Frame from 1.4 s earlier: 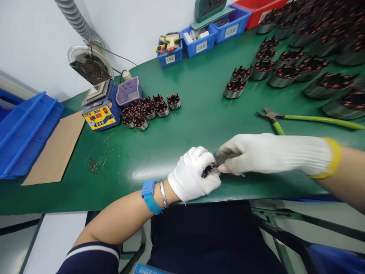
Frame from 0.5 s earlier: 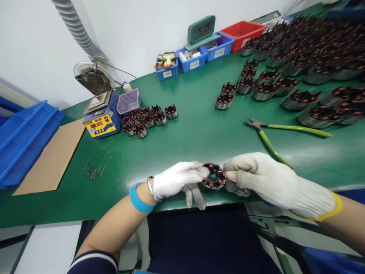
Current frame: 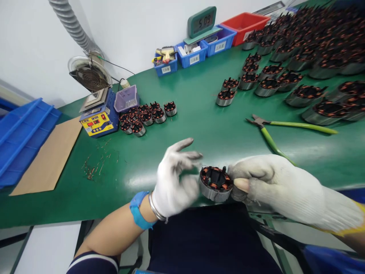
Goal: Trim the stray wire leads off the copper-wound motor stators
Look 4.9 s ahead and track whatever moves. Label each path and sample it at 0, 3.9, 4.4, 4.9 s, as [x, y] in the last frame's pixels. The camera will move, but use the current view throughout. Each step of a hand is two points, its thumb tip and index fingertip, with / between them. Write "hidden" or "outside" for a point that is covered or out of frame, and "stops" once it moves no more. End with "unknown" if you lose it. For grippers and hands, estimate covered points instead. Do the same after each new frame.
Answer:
green-handled cutting pliers: [262, 123] [218, 161] [239, 145] [259, 130]
copper-wound motor stator: [216, 183] [176, 158] [210, 99] [210, 99]
left hand: [202, 172]/[199, 171] [186, 166]/[175, 149] [161, 138]/[145, 121] [143, 137]/[141, 134]
right hand: [221, 182]/[246, 196] [217, 176]/[204, 157] unknown

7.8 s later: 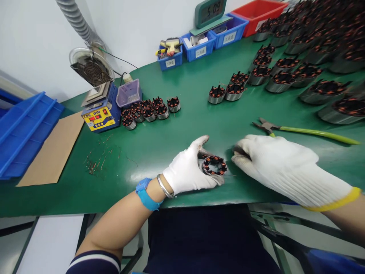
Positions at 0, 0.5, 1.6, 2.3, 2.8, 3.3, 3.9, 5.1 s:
copper-wound motor stator: [214, 167] [211, 166] [203, 163] [204, 164] [209, 172] [213, 172] stops
left hand: [223, 181]/[206, 136] [215, 179]/[195, 126] [214, 177]/[201, 154] [221, 177]/[205, 152] [219, 176]/[214, 170] [217, 173]/[215, 171] [217, 172]/[212, 167] [217, 173]/[214, 173]
right hand: [231, 151]/[235, 152] [221, 158]/[216, 156] [216, 176]/[211, 138] [217, 166]/[219, 173] [222, 169]/[234, 179] [231, 166]/[225, 154] [221, 153]/[224, 161] unknown

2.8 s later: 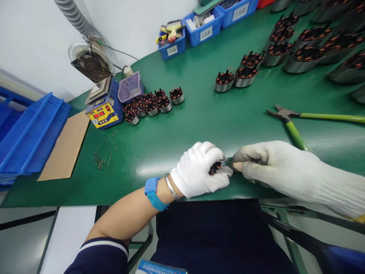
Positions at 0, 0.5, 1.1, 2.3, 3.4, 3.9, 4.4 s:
copper-wound motor stator: [216, 167] [220, 166] [218, 164] [217, 166] [218, 157] [224, 172] [220, 171]
left hand: [227, 170]/[222, 163] [226, 167]/[223, 165] [225, 167]/[219, 161] [226, 167]/[222, 167] [224, 165]/[220, 151] [215, 149]/[224, 165] [230, 191]/[221, 159]
right hand: [230, 163]/[244, 173] [241, 160]/[234, 146] [230, 146]/[233, 154] unknown

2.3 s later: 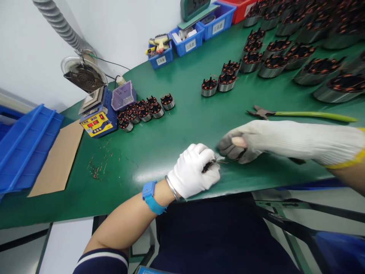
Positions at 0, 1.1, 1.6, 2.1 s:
copper-wound motor stator: [209, 165] [208, 157] [213, 170] [210, 170]
left hand: [215, 166]/[212, 166] [211, 164]/[209, 151] [201, 149]/[214, 163] [219, 187]/[210, 158]

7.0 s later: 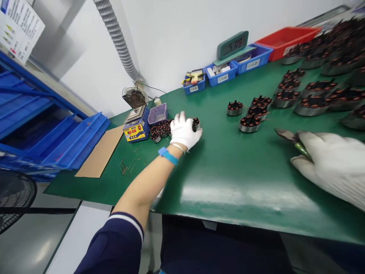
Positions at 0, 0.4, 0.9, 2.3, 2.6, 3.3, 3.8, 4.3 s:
green-handled cutting pliers: [306, 138] [292, 143] [290, 145] stops
copper-wound motor stator: [195, 124] [216, 163] [224, 175] [234, 186] [230, 184] [229, 184] [233, 193] [236, 194]
left hand: [198, 131]/[192, 123] [221, 165]/[214, 160] [239, 181]/[217, 150] [248, 204]/[222, 144] [245, 205]/[228, 148] [245, 198]/[241, 167] [242, 199]/[238, 191] [241, 197]/[238, 194]

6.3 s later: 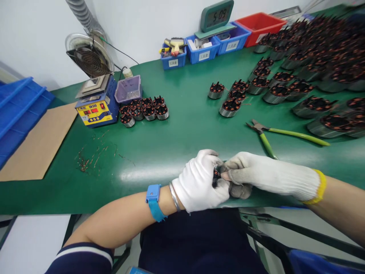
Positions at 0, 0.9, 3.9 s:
copper-wound motor stator: [219, 176] [238, 192] [199, 156]
left hand: [225, 179]/[221, 164] [247, 228]/[218, 208] [199, 153]/[199, 154]
right hand: [221, 187]/[235, 191] [243, 180]/[253, 191] unknown

